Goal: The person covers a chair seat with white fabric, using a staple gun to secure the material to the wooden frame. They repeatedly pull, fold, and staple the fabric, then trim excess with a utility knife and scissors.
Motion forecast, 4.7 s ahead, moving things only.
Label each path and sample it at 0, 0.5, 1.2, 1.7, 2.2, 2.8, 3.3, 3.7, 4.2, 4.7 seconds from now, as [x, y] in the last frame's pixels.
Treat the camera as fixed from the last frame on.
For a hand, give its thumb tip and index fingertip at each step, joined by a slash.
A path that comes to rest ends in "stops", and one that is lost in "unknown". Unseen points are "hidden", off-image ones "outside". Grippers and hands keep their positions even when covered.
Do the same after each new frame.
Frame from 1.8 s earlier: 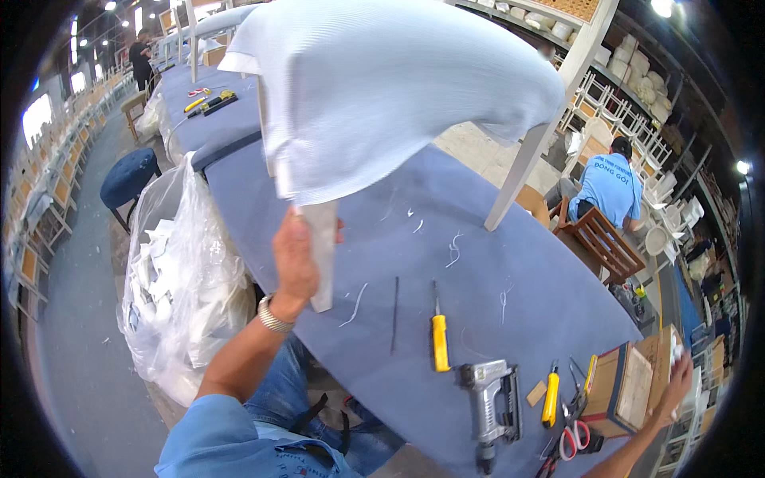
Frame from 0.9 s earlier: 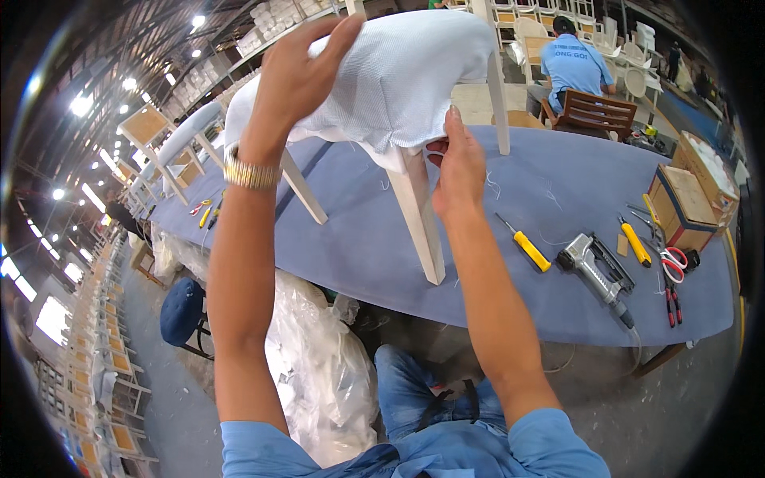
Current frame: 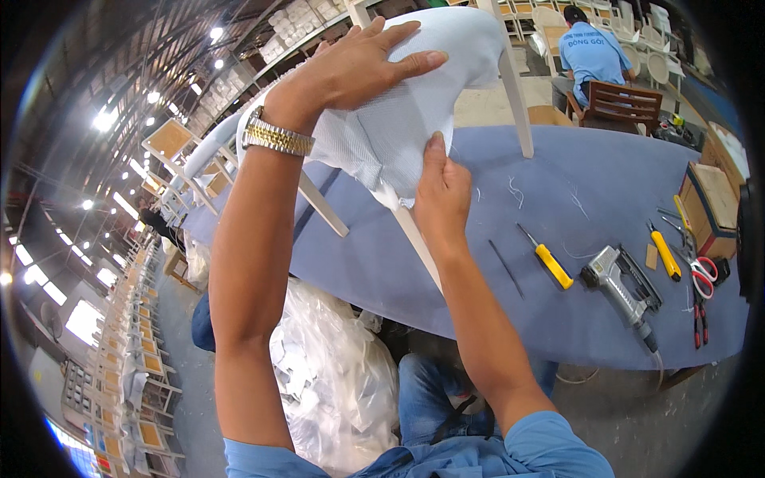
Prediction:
wooden chair with white fabric-covered seat: [388, 102] [364, 115] [318, 122] [307, 129] [279, 155] [280, 154] [261, 159] [263, 158] [297, 149] [321, 129]
silver pneumatic staple gun: [622, 287] [622, 287] [622, 287] [622, 287] [615, 273] [601, 231] [365, 236] [333, 236] [316, 254] [609, 262]
left hand: [440, 71]/[403, 26] [340, 59]/[304, 40] [419, 143]/[416, 166] [425, 145]/[420, 156] [375, 168]/[381, 166] [377, 172]/[379, 167] [376, 181]/[377, 176] [379, 190]/[382, 177] [383, 196]/[385, 176] [373, 194]/[371, 173]
right hand: [434, 138]/[415, 182] [442, 139]/[430, 181] [451, 136]/[422, 157] [452, 144]/[439, 157] [618, 289]/[628, 268] [607, 224]/[614, 214] [430, 225]/[431, 185] [414, 223]/[411, 196] [412, 222]/[413, 217] [610, 269]/[623, 248]

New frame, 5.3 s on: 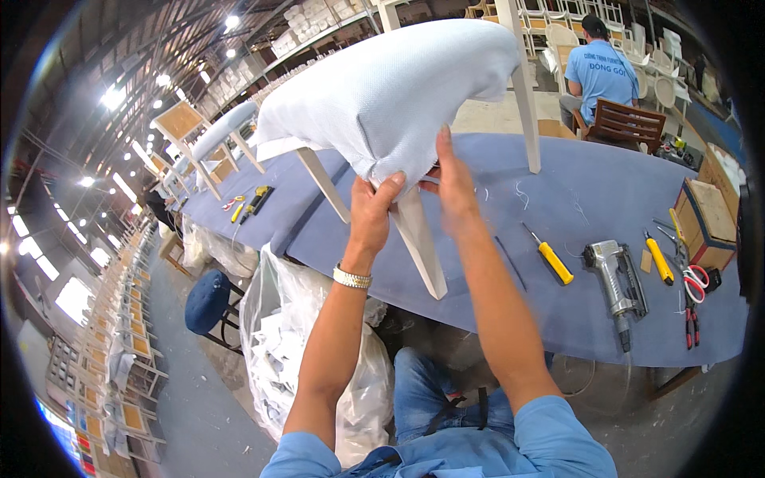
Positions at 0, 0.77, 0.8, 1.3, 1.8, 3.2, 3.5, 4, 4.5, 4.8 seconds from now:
silver pneumatic staple gun: [617, 282] [617, 282] [617, 282] [611, 268] [586, 233] [397, 162] [406, 156] [401, 179] [603, 243] [590, 265]
left hand: [402, 175]/[400, 157] [420, 148]/[411, 144] [419, 149]/[412, 145] [419, 146]/[415, 148] [415, 148]/[409, 149] [387, 161]/[398, 159] [383, 162]/[396, 152] [360, 164]/[377, 146] [456, 132]/[475, 131] [521, 128]/[526, 121]
right hand: [445, 137]/[420, 159] [433, 146]/[420, 160] [434, 151]/[422, 163] [610, 294]/[621, 275] [594, 236]/[597, 228] [447, 202]/[444, 177] [439, 206]/[438, 181] [450, 209]/[451, 194] [609, 257]/[619, 242] [560, 262]/[570, 249]

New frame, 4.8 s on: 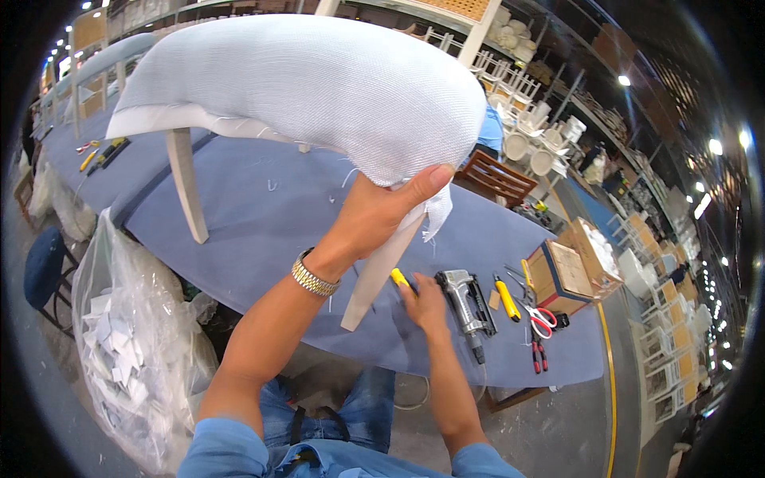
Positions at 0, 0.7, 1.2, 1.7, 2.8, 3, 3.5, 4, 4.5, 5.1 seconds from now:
wooden chair with white fabric-covered seat: [323, 90] [296, 105] [308, 98] [297, 90] [326, 74] [326, 69] [330, 71] [331, 70] [333, 69] [339, 77]
yellow-handled screwdriver: [400, 281] [423, 302] [438, 299] stops
long thin metal needle tool: [362, 284] [362, 284] [349, 274] [482, 256] [562, 227] [571, 212] [528, 195] [506, 183] [511, 136] [504, 133]
left hand: [443, 170]/[436, 160] [381, 136]/[383, 126] [365, 164]/[366, 154] [375, 115]/[373, 121] [374, 128]/[363, 116] [371, 128]/[359, 116] [366, 130]/[363, 116] [359, 127]/[359, 117] [362, 132]/[362, 119] [355, 118]/[371, 125]
right hand: [405, 287]/[416, 277] [430, 302]/[434, 292] [350, 275]/[357, 272] [493, 248]/[483, 231] [518, 225]/[500, 193] [548, 229]/[506, 224] [460, 166]/[443, 158] [441, 148]/[421, 146] [465, 115]/[424, 140] [460, 112]/[415, 139]

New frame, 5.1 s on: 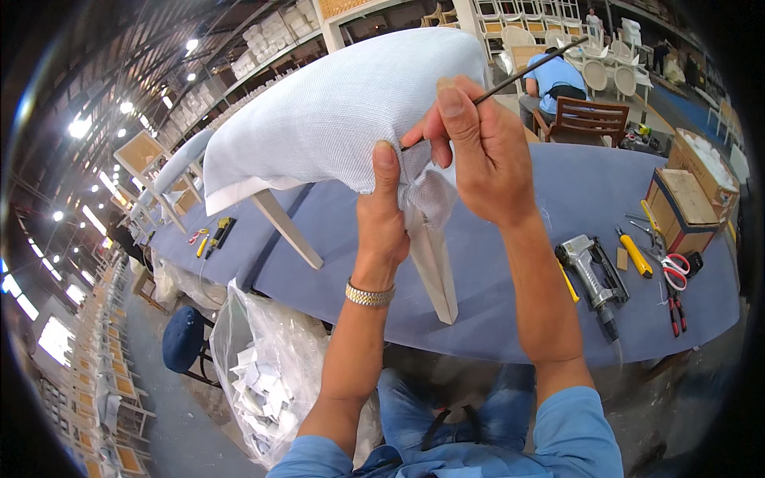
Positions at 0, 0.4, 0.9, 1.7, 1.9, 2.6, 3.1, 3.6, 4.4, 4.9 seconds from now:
wooden chair with white fabric-covered seat: [347, 114] [349, 111] [351, 110] [351, 112] [342, 118] [323, 125] [322, 126] [321, 127] [362, 113] [366, 115]
yellow-handled screwdriver: [568, 283] [568, 283] [568, 283] [568, 283] [568, 283] [568, 245] [281, 132] [311, 215] [544, 257] [546, 278]
long thin metal needle tool: [493, 91] [539, 131] [493, 129] [500, 254] [518, 285] stops
left hand: [373, 146]/[410, 135] [377, 152]/[391, 136] [377, 159]/[395, 140] [391, 156]/[393, 140] [405, 154]/[411, 139] [417, 156]/[418, 126] [417, 156]/[419, 128] [418, 162]/[421, 132] [399, 176]/[402, 159] [388, 173]/[408, 160]
right hand: [445, 93]/[431, 139] [490, 120]/[453, 145] [454, 123]/[433, 153] [500, 266]/[508, 273] [529, 275]/[539, 268] [569, 235]/[574, 220] [369, 77]/[376, 33] [397, 209]/[381, 144] [536, 256]/[544, 251] [545, 290]/[552, 280]

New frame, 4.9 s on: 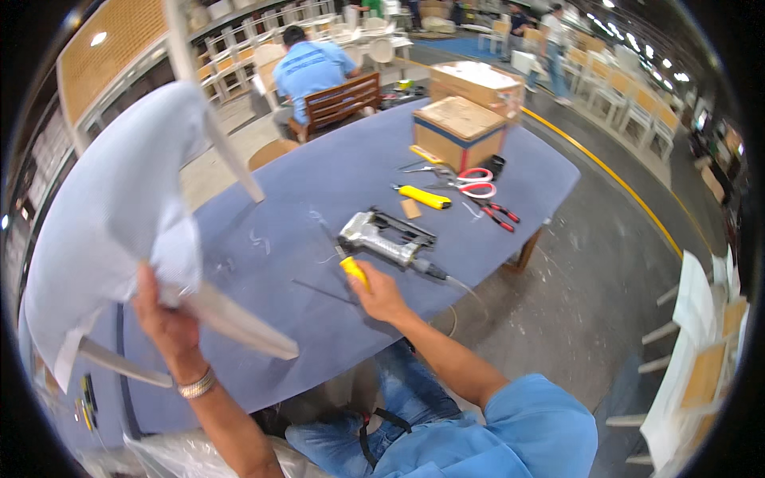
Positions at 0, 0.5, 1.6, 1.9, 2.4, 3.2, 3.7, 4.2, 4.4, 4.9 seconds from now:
wooden chair with white fabric-covered seat: [119, 215] [117, 223] [106, 229] [92, 258] [92, 241] [92, 241] [109, 253] [91, 254] stops
yellow-handled screwdriver: [351, 268] [371, 275] [367, 255] [363, 266] [363, 257] [355, 269] stops
small brown cardboard piece: [411, 208] [411, 208] [411, 208] [411, 208] [411, 208] [411, 208] [361, 197] [229, 174] [125, 295] [110, 305]
left hand: [143, 270]/[157, 246] [198, 246]/[210, 224] [175, 247]/[187, 225] [108, 335]/[123, 323] [87, 389]/[80, 365] [78, 366]/[58, 340] [84, 359]/[97, 317] [110, 343]/[135, 313] [114, 346]/[134, 318] [121, 348]/[128, 318]
right hand: [354, 280]/[356, 267] [376, 296]/[369, 254] [377, 278]/[369, 243] [369, 271]/[367, 252] [368, 262]/[369, 245] [367, 271]/[368, 256] [412, 206]/[430, 199] [220, 203]/[213, 182] [117, 320]/[118, 306] [103, 331]/[114, 322]

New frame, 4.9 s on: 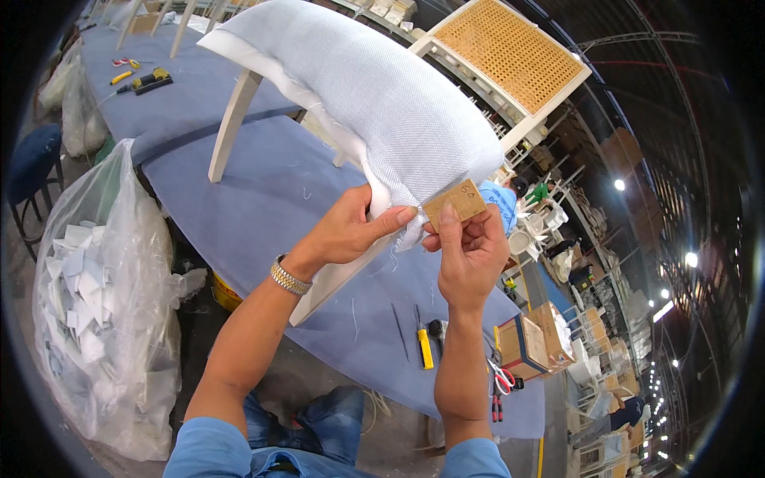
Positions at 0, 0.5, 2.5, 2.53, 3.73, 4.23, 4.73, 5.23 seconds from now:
wooden chair with white fabric-covered seat: [371, 102] [373, 102] [407, 142] stops
yellow-handled screwdriver: [424, 344] [424, 344] [424, 344] [424, 344] [427, 344] [423, 342] [424, 341] [442, 347]
small brown cardboard piece: [454, 204] [454, 200] hidden hidden [499, 350] stops
left hand: [414, 214]/[415, 207] [413, 212]/[418, 205] [543, 419]/[544, 418] [545, 417]/[546, 418] [574, 127]/[554, 92] [559, 249]/[537, 218] [506, 287]/[494, 223] [481, 228]/[465, 225]
right hand: [447, 205]/[452, 215] [445, 202]/[452, 216] [449, 362]/[454, 355] [437, 358]/[443, 351] [421, 357]/[432, 346] [416, 356]/[428, 345] [418, 355]/[428, 345] [443, 361]/[445, 352]

